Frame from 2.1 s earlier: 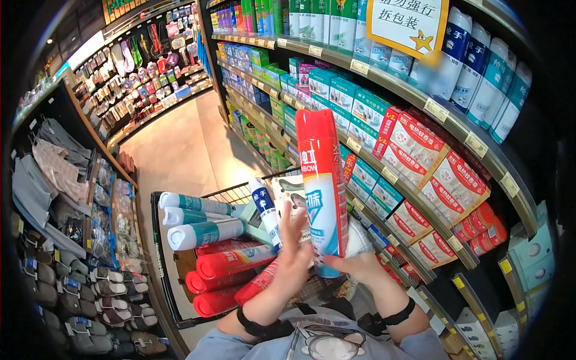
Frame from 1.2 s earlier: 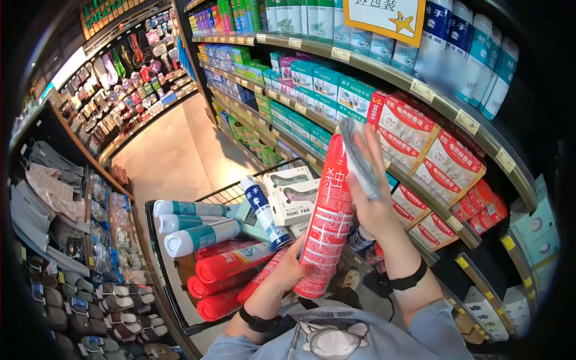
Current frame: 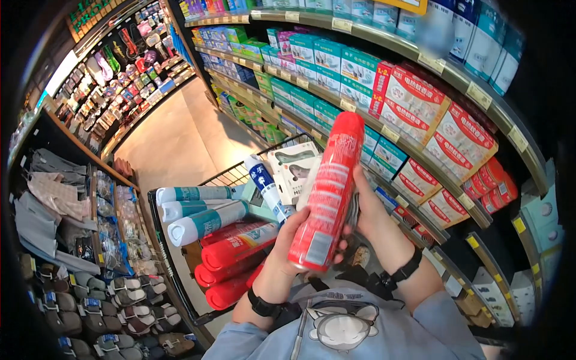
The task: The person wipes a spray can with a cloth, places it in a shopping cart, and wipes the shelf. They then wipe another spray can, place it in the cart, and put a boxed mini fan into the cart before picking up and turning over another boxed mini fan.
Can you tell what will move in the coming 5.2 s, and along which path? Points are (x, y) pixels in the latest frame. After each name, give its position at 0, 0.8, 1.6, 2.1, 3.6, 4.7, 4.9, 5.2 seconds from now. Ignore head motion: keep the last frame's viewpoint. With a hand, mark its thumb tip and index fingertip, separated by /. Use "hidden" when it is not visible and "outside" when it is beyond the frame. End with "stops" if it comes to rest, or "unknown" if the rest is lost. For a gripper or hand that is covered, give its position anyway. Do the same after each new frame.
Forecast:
red spray can: (329, 191) (330, 198) (342, 198) (344, 200) (212, 228) (249, 226) stops
white cloth with grey edging: (311, 191) hidden hidden hidden (223, 217) (419, 210) (446, 207) (480, 201)
left hand: (299, 209)/(343, 212) (309, 188)/(345, 187) (316, 179)/(339, 187) (322, 185)/(343, 192) (225, 267)/(186, 247) unknown
right hand: (357, 166)/(328, 173) (352, 168)/(324, 173) (361, 179)/(326, 176) (364, 178)/(328, 175) (230, 237)/(207, 210) unknown

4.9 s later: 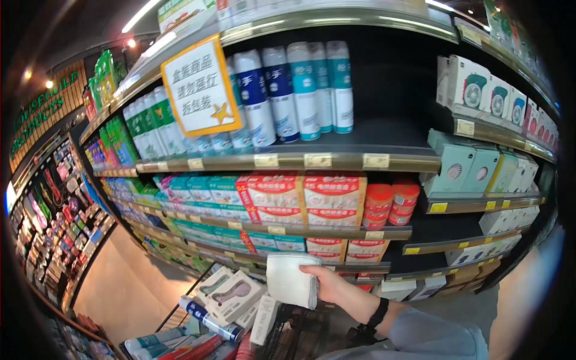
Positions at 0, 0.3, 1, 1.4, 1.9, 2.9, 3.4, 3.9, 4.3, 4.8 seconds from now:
white cloth with grey edging: (324, 275) (359, 246) (457, 191) (520, 194) (321, 116) (352, 130) (402, 136) (368, 133) (410, 140) (412, 138)

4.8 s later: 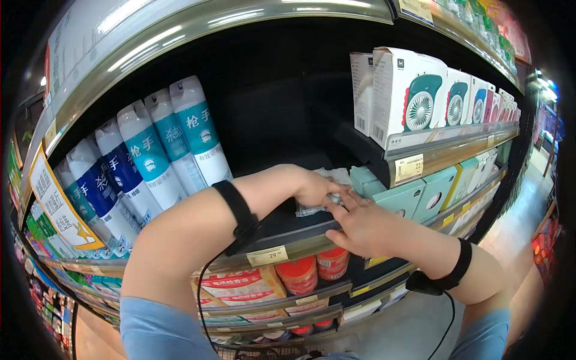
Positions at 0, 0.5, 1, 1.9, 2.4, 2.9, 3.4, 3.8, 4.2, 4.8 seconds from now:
white cloth with grey edging: (324, 192) (280, 177) (268, 204) (259, 214) (214, 228) (293, 204) (165, 253) (158, 260) (255, 223) (332, 250)
left hand: (330, 204)/(348, 187) (277, 185)/(282, 179) (263, 223)/(269, 205) (210, 261)/(221, 245) (178, 279)/(183, 267) (196, 278)/(199, 268) (202, 318)/(206, 311) (191, 329)/(196, 322) (224, 319)/(230, 313) (289, 321)/(284, 304)
right hand: (332, 232)/(336, 201) (327, 234)/(339, 200) (328, 235)/(337, 200) (242, 226)/(253, 224) (232, 244)/(230, 226) (315, 214)/(306, 199) (176, 255)/(173, 246) (169, 267)/(177, 256) (273, 228)/(276, 223) (369, 247)/(339, 234)

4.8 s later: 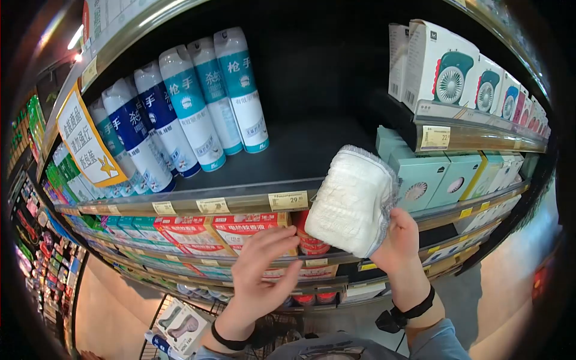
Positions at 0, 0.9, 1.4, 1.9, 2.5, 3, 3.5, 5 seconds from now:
white cloth with grey edging: (353, 202) (263, 276) (265, 282) (270, 292) (274, 308) (273, 302) (276, 302) (384, 273)
left hand: (298, 265)/(297, 242) (209, 288)/(223, 270) (276, 308)/(264, 284) (250, 301)/(253, 283) (263, 308)/(261, 284) (257, 301)/(265, 288) (256, 293)/(262, 281) (259, 91)/(215, 80)
right hand: (389, 205)/(362, 188) (317, 245)/(291, 248) (272, 271)/(262, 267) (300, 266)/(283, 276) (288, 290)/(278, 287) (286, 281)/(288, 262) (292, 272)/(297, 255) (401, 280)/(397, 256)

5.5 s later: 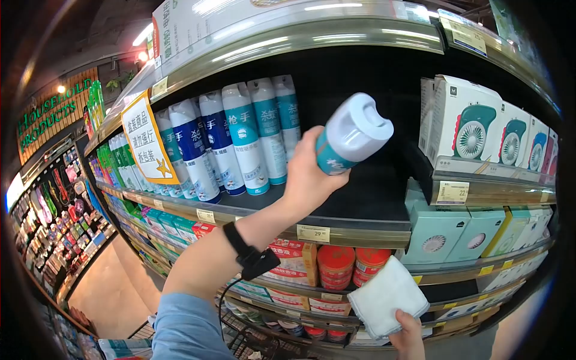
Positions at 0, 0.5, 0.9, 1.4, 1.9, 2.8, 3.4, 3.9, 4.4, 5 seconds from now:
white cloth with grey edging: (388, 299) (432, 300) (393, 327) (410, 329) (401, 359) outside outside outside outside (97, 335)
teal and white spray can: (342, 144) (282, 288) (337, 327) (327, 341) (329, 342) (285, 326) (265, 334) (290, 340) outside (113, 323)
left hand: (345, 169)/(321, 129) (323, 321)/(300, 274) (353, 346)/(335, 317) (334, 352)/(326, 328) (335, 359)/(325, 334) (287, 331)/(292, 314) (238, 325)/(255, 320) outside/(270, 341) outside (110, 338)/(95, 317)
right hand: (399, 312)/(398, 291) (389, 333)/(411, 284) (355, 335)/(357, 308) (405, 304)/(394, 301) (379, 355)/(373, 339) outside/(320, 359) outside/(317, 355) outside/(309, 332) (227, 343)/(209, 340) (104, 326)/(101, 311)

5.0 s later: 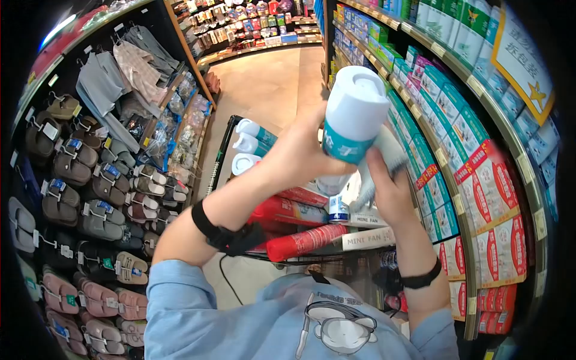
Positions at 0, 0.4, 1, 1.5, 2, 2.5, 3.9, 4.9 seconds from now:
white cloth with grey edging: (378, 169) (310, 135) (291, 155) (306, 155) (358, 166) (327, 224) (333, 223) (333, 223)
teal and white spray can: (347, 139) (296, 131) (275, 156) (287, 158) (294, 156) stops
boxed purple mini fan: (381, 194) (381, 194) (381, 194) (381, 194) (381, 194) (381, 194) (406, 176) (415, 350)
left hand: (349, 168)/(347, 116) (286, 138)/(292, 116) (266, 153)/(271, 137) (267, 150)/(268, 137) (242, 129)/(243, 112) (308, 242)/(308, 214) (381, 237)/(373, 184) (407, 353)/(419, 336)
right hand: (372, 149)/(372, 120) (302, 139)/(299, 105) (296, 159)/(285, 133) (304, 155)/(303, 135) (363, 149)/(361, 147) (334, 240)/(336, 230) (395, 192)/(444, 170) outside

